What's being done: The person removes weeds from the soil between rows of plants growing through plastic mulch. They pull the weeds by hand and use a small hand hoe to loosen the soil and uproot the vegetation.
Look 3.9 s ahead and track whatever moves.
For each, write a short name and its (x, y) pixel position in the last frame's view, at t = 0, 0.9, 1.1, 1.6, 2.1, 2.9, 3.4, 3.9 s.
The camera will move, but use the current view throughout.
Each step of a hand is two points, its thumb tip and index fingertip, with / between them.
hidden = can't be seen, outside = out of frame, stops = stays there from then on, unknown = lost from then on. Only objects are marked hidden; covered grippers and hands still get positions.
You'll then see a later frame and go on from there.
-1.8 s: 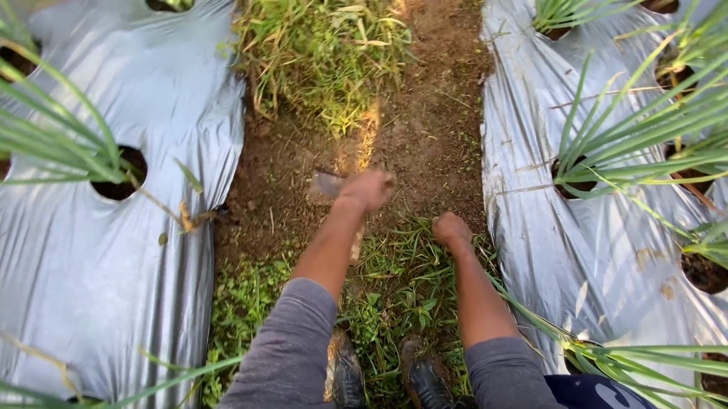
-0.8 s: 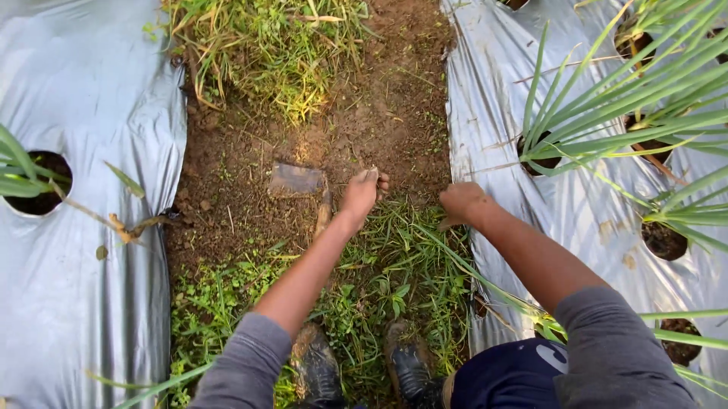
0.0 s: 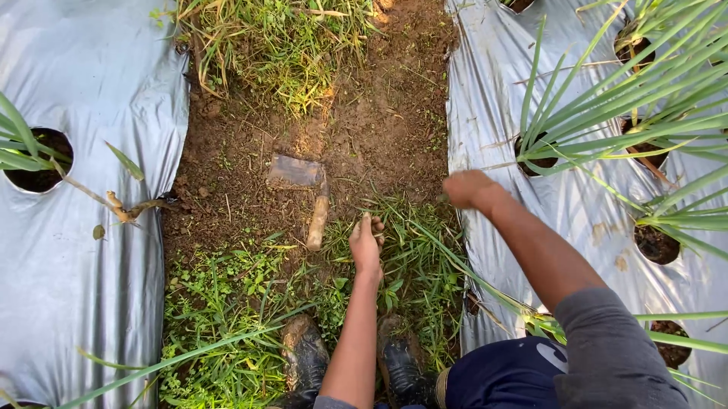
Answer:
left hand: (366, 216)/(379, 221) (369, 224)/(375, 219) (373, 227)/(380, 222) (374, 227)/(380, 222) (371, 228)/(377, 222) (375, 225)/(380, 223) (376, 228)/(382, 225) (374, 231)/(379, 229)
right hand: (447, 199)/(457, 203) (429, 234)/(441, 235) (431, 233)/(443, 242) (437, 227)/(441, 235) (441, 237)/(446, 239) (446, 227)/(453, 232) (439, 227)/(442, 233) (447, 230)/(451, 233)

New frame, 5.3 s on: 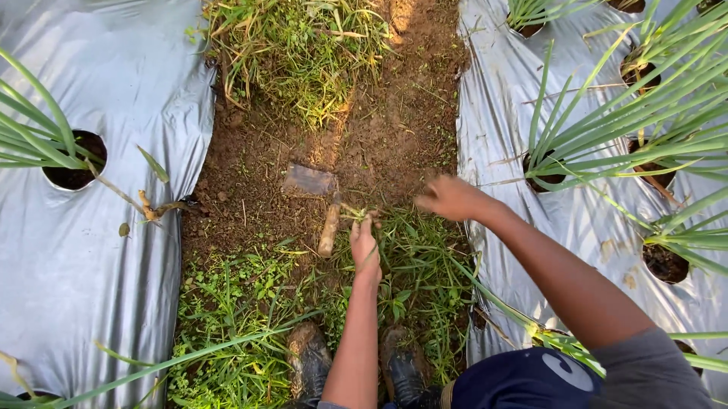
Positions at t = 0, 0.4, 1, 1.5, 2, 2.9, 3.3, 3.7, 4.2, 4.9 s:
bunch of grassy weeds: (358, 214) (362, 214) (363, 218) (362, 218) (363, 220) (372, 206) (369, 202) (362, 220) stops
long green onion leaf: (483, 290) (483, 290) (483, 293) (482, 289) (480, 289) (480, 180) (358, 175) (367, 172) (361, 178) (367, 181)
left hand: (367, 224)/(373, 222) (371, 218)/(359, 221) (370, 220)/(367, 216) (369, 220)/(359, 222) (370, 222)/(366, 220) (381, 213)/(391, 215) (386, 204)/(384, 202) (377, 229)/(375, 229) (371, 227)/(359, 231) (371, 231)/(361, 231)
right hand: (410, 199)/(429, 207) (529, 311)/(525, 317) (534, 320)/(531, 323) (523, 324)/(526, 313) (515, 337)/(527, 319) (500, 254)/(503, 257) (394, 230)/(406, 226) (424, 214)/(426, 212) (418, 220)/(417, 216) (416, 219)/(413, 210)

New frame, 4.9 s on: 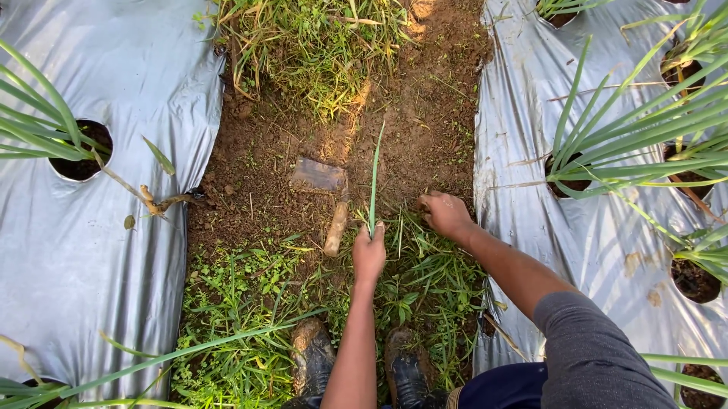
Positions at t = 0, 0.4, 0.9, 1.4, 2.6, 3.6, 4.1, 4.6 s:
long green onion leaf: (374, 182) (377, 183) (378, 184) (381, 185) (380, 187) (381, 189) (383, 187) (389, 188)
right hand: (427, 217)/(423, 208) (432, 203)/(432, 204) (426, 208)/(423, 198) (434, 216)/(438, 217) (432, 210)/(427, 194) (427, 203)/(425, 197) (425, 208)/(423, 200) (423, 215)/(424, 221)

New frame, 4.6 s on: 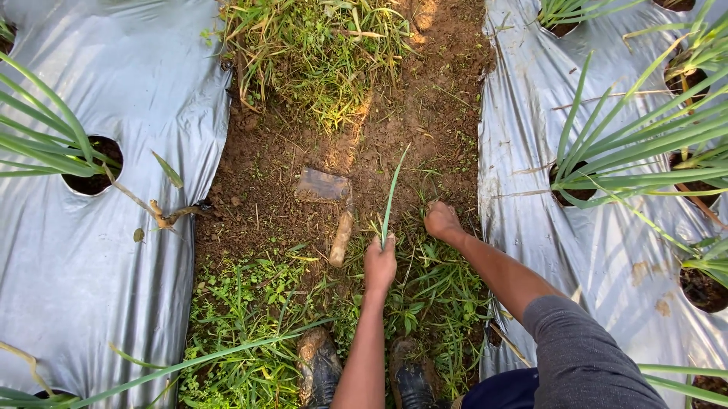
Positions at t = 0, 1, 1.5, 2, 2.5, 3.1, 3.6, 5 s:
bunch of grassy weeds: (380, 229) (383, 211) (361, 203) (372, 218) (376, 220) (376, 224) stops
long green onion leaf: (391, 195) (400, 167) (366, 147) (377, 188) (378, 192) (378, 197) (379, 199) (376, 192)
left hand: (386, 240)/(382, 237) (399, 221)/(407, 222) (378, 212)/(376, 206) (380, 232)/(390, 245) (385, 237)/(393, 241) (383, 241)/(386, 240) (388, 240)/(393, 241) (391, 240)/(399, 248)
right hand: (425, 222)/(426, 227) (416, 233)/(404, 225) (435, 228)/(438, 218) (433, 226)/(429, 223) (438, 225)/(434, 224) (446, 238)/(463, 245) (457, 234)/(467, 237) (438, 219)/(445, 225)

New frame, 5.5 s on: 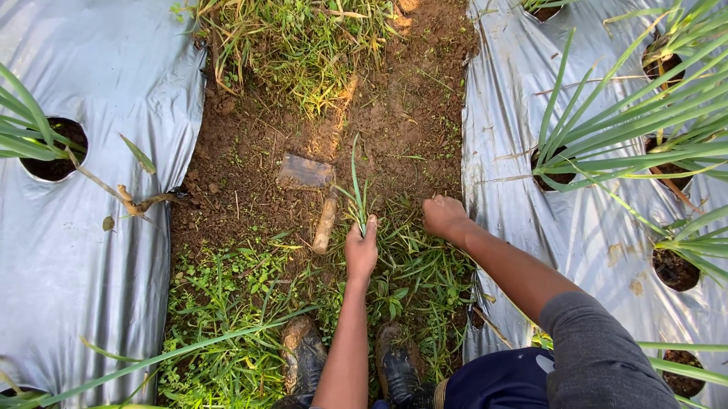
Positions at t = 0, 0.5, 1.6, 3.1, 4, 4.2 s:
left hand: (371, 228)/(378, 232) (370, 231)/(369, 230) (369, 230)/(375, 233) (368, 232)/(360, 228) (365, 228)/(369, 228) (371, 231)/(367, 227)
right hand: (423, 222)/(432, 219) (425, 215)/(434, 208) (424, 215)/(434, 224) (421, 230)/(433, 226) (419, 230)/(425, 235) (437, 211)/(446, 214)

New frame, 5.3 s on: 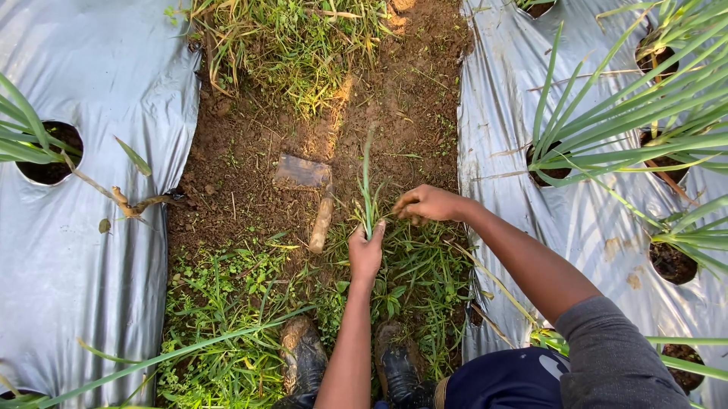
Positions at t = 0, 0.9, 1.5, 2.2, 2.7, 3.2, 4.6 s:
bunch of grassy weeds: (369, 214) (366, 213) (358, 210) (371, 214) (349, 212) (352, 213) (370, 213)
long green onion leaf: (366, 178) (360, 173) (353, 177) (365, 178) (338, 174) (342, 175) (370, 187)
left hand: (381, 229)/(383, 228) (382, 227)/(386, 225) (372, 223)/(376, 223) (385, 221)/(385, 219) (359, 231)/(364, 223) (361, 230)/(363, 225) (373, 221)/(384, 226)
right hand: (404, 211)/(395, 213) (439, 235)/(445, 238) (443, 235)/(449, 237) (394, 221)/(392, 219) (435, 223)/(451, 241) (447, 238)/(452, 243) (391, 242)/(389, 232)

